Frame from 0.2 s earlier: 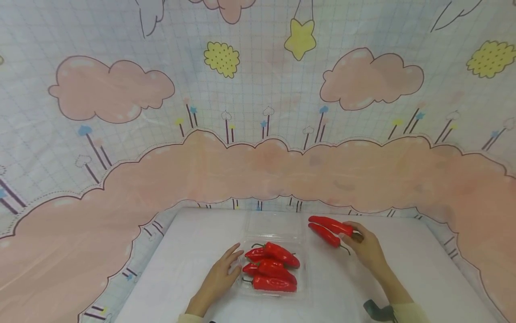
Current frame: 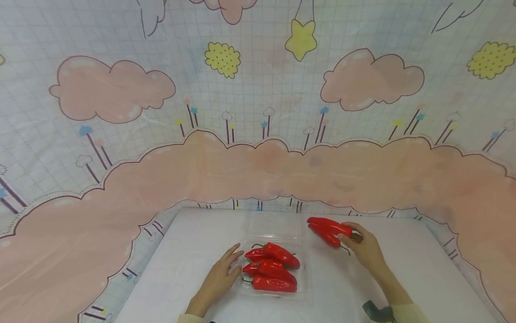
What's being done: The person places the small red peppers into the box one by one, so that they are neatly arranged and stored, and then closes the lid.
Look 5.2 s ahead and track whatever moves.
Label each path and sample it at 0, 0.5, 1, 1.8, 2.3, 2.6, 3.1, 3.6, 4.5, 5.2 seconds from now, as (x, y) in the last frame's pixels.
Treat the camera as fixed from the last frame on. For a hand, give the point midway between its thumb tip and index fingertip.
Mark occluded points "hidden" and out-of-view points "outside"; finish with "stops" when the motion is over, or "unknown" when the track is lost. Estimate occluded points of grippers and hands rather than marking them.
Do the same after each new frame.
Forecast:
red pepper: (331, 226) (323, 228) (311, 238) (291, 253) (282, 256) (279, 256) stops
right hand: (335, 228) (327, 229) (314, 240) (296, 253) (284, 256) (281, 258) (280, 261) (280, 263) (286, 254) (305, 237)

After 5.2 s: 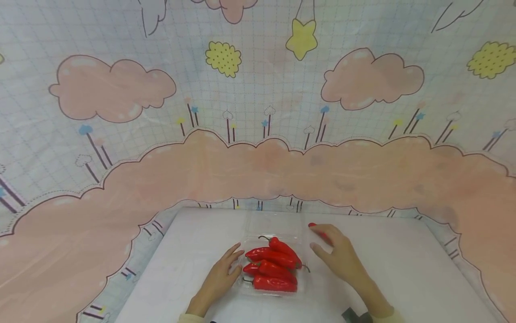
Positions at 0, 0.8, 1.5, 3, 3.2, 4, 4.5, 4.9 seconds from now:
right hand: (305, 236) (326, 226) (334, 223) (332, 232) (331, 234) (327, 240) (329, 239) (331, 237)

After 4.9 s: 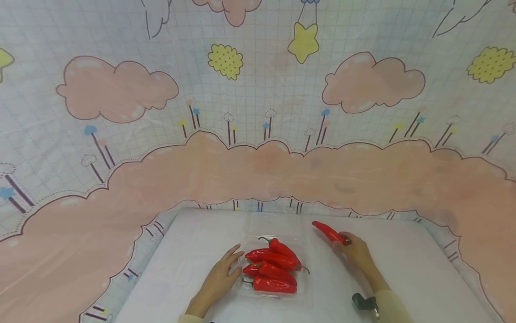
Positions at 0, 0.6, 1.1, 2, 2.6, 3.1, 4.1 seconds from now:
red pepper: (330, 232) (330, 227) (330, 226) (326, 224) (318, 229) (308, 236) (289, 257)
right hand: (331, 239) (333, 232) (333, 230) (330, 229) (322, 234) (311, 240) (291, 260)

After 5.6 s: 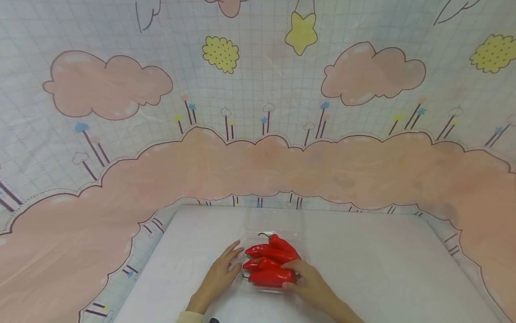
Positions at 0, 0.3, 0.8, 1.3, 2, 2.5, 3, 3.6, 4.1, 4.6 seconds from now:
right hand: (275, 276) (274, 278) (274, 281) (281, 271) (302, 252) (307, 244) (307, 234) (303, 225) (300, 224) (299, 226)

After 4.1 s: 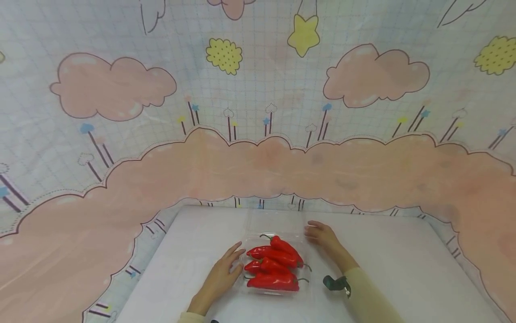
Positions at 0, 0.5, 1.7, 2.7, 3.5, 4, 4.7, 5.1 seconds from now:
left hand: (239, 257) (239, 257) (239, 257) (228, 232) (233, 205) (234, 211) (232, 224) (231, 233)
right hand: (302, 226) (301, 228) (302, 224) (303, 226) (303, 231) (307, 229) (311, 232) (309, 239)

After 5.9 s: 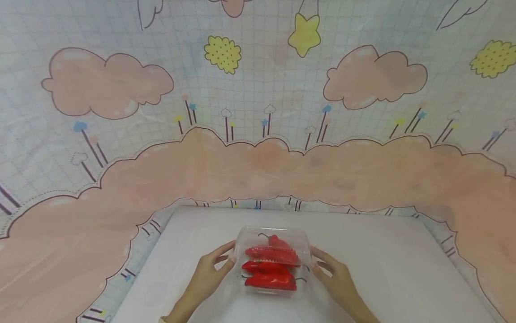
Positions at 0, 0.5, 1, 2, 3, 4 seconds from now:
left hand: (231, 250) (234, 255) (233, 261) (233, 266) stops
right hand: (304, 254) (303, 257) (303, 260) (302, 268) (304, 271) (304, 273)

